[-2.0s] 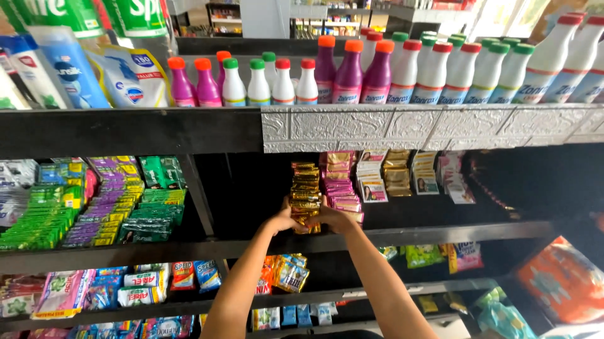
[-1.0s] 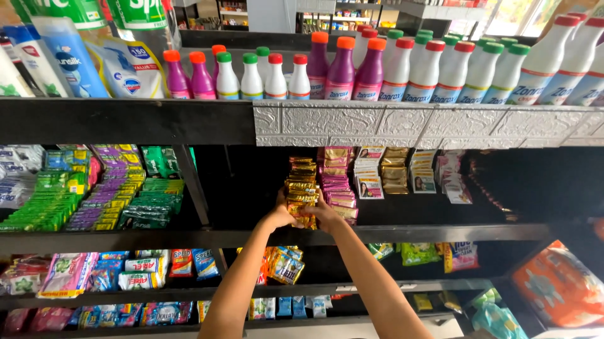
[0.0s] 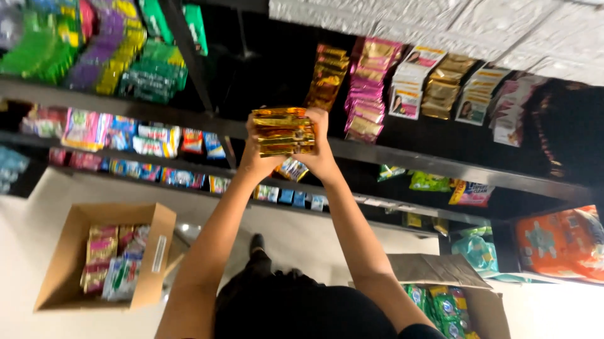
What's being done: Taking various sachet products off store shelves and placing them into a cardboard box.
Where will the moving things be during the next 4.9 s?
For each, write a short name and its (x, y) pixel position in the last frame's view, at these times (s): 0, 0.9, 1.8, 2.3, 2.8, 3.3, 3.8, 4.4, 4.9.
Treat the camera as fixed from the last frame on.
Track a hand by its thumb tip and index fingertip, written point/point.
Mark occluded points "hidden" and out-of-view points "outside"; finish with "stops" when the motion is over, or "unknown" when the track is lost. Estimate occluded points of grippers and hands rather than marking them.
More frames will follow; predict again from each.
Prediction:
long gold sachet strip: (283, 132) (190, 215) (146, 249) (147, 223) (159, 229) (170, 226) (160, 209) (185, 172) (157, 149)
left hand: (294, 148)/(290, 128) (165, 230)/(129, 205) (98, 278)/(40, 253) (91, 237)/(82, 205) (115, 225)/(120, 197) (116, 232)/(138, 211) (113, 220)/(111, 201) (133, 167)/(137, 164) (83, 131)/(92, 142)
right hand: (288, 151)/(302, 114) (146, 243)/(171, 207) (112, 288)/(127, 248) (118, 240)/(143, 222) (130, 236)/(156, 227) (144, 246)/(167, 234) (161, 239)/(164, 233) (170, 167)/(175, 161) (99, 161)/(111, 151)

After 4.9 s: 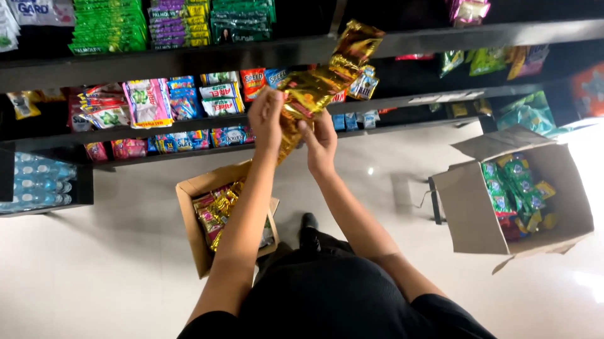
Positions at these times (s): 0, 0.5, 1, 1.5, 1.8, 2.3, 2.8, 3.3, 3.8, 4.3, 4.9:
long gold sachet strip: (300, 102) (232, 189) (224, 188) (220, 195) stops
left hand: (281, 95)/(284, 106) (206, 168)/(211, 166) (198, 185)/(194, 187) (221, 230)/(216, 229) (243, 213)/(241, 210) (347, 163)/(347, 163) (396, 117)/(394, 115) (440, 55)/(439, 47) (419, 5)/outside (409, 6)/outside outside
right hand: (304, 123)/(307, 109) (233, 200)/(229, 179) (227, 190)/(223, 178) (246, 225)/(243, 220) (250, 209)/(246, 207) (374, 160)/(367, 158) (417, 107)/(413, 104) (454, 64)/(454, 50) (432, 12)/outside outside outside

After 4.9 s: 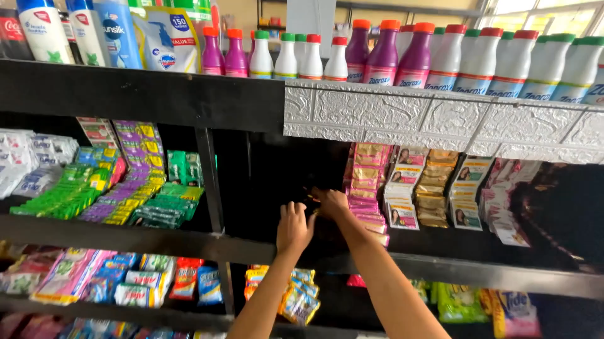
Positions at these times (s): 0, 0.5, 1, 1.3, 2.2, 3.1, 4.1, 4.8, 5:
small gold sachet bundle: (312, 196) (312, 214) outside outside outside outside outside hidden hidden
left hand: (314, 217)/(303, 208) (308, 247)/(291, 236) outside outside outside (372, 286)/(370, 273) (365, 248)/(352, 212) (369, 244)/(354, 205) (372, 244)/(356, 201)
right hand: (314, 207)/(313, 193) (321, 238)/(322, 216) outside outside outside (406, 268)/(398, 259) (372, 239)/(379, 209) (358, 198)/(365, 194) (360, 200)/(360, 190)

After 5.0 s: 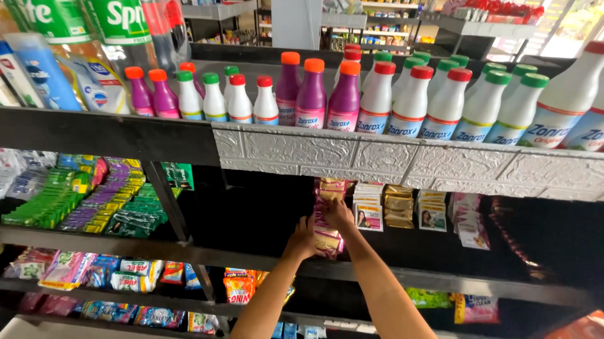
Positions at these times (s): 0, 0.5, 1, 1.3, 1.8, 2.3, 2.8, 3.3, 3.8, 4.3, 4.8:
stack of pink sachets: (327, 235) (328, 240) (332, 242) (331, 241) (331, 233) (246, 300) outside outside outside stops
left hand: (325, 256)/(312, 213) (329, 260)/(320, 211) (330, 257)/(326, 219) (329, 258)/(328, 219) (340, 248)/(325, 209) (252, 309)/(218, 287) outside outside outside outside (291, 331)/(288, 318)
right hand: (321, 208)/(324, 196) (322, 227)/(322, 220) (341, 225)/(333, 232) (334, 229)/(349, 230) (338, 217)/(335, 216) (242, 284)/(237, 280) outside outside outside outside (327, 330)/(323, 324)

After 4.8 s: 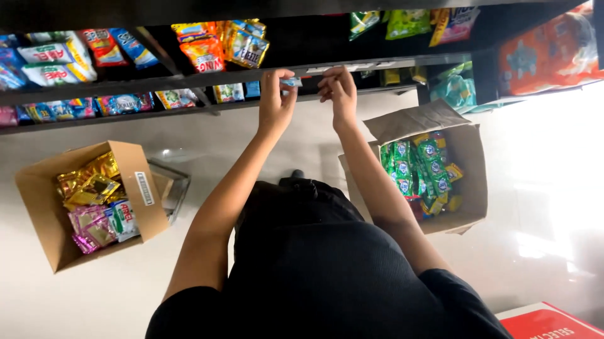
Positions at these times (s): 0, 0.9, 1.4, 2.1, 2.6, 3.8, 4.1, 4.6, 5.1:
left hand: (296, 87)/(290, 75) outside outside outside outside (322, 11)/(311, 19) (320, 36)/(310, 31) (314, 26)/(307, 27) (320, 32)/(318, 32)
right hand: (331, 79)/(326, 74) outside outside outside outside (338, 8)/(337, 5) (334, 28)/(333, 18) (333, 36)/(327, 33) outside

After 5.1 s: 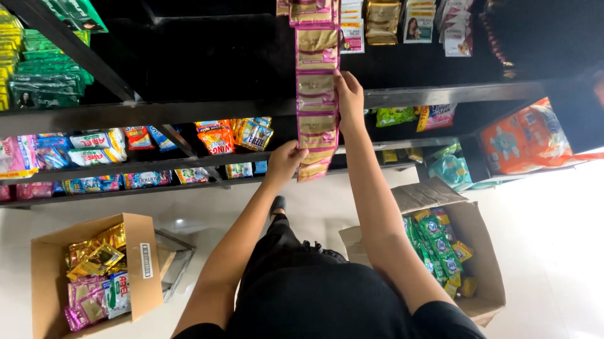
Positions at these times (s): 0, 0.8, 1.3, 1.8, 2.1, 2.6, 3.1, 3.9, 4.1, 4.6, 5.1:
pink and gold sachet strip: (317, 99) (329, 99) (328, 76) (330, 102) (328, 91) (330, 100) (329, 87) (315, 79) (310, 90) (306, 75) (304, 82)
left hand: (307, 151)/(306, 149) (347, 65)/(348, 62) (346, 59)/(347, 58) (342, 61)/(346, 50) (344, 58)/(343, 53) (346, 54)/(350, 52) (322, 54)/(307, 45) (305, 70)/(299, 57) (299, 71)/(295, 67) (291, 62)/(289, 64) (292, 64)/(292, 62)
right hand: (338, 74)/(333, 77) (345, 73)/(346, 74) (347, 69)/(348, 69) (343, 70)/(346, 65) (342, 66)/(346, 64) (342, 69)/(343, 67) (340, 64)/(342, 69) (331, 40)/(333, 27) (299, 58)/(291, 54) (296, 57)/(294, 55) (293, 62)/(296, 53)

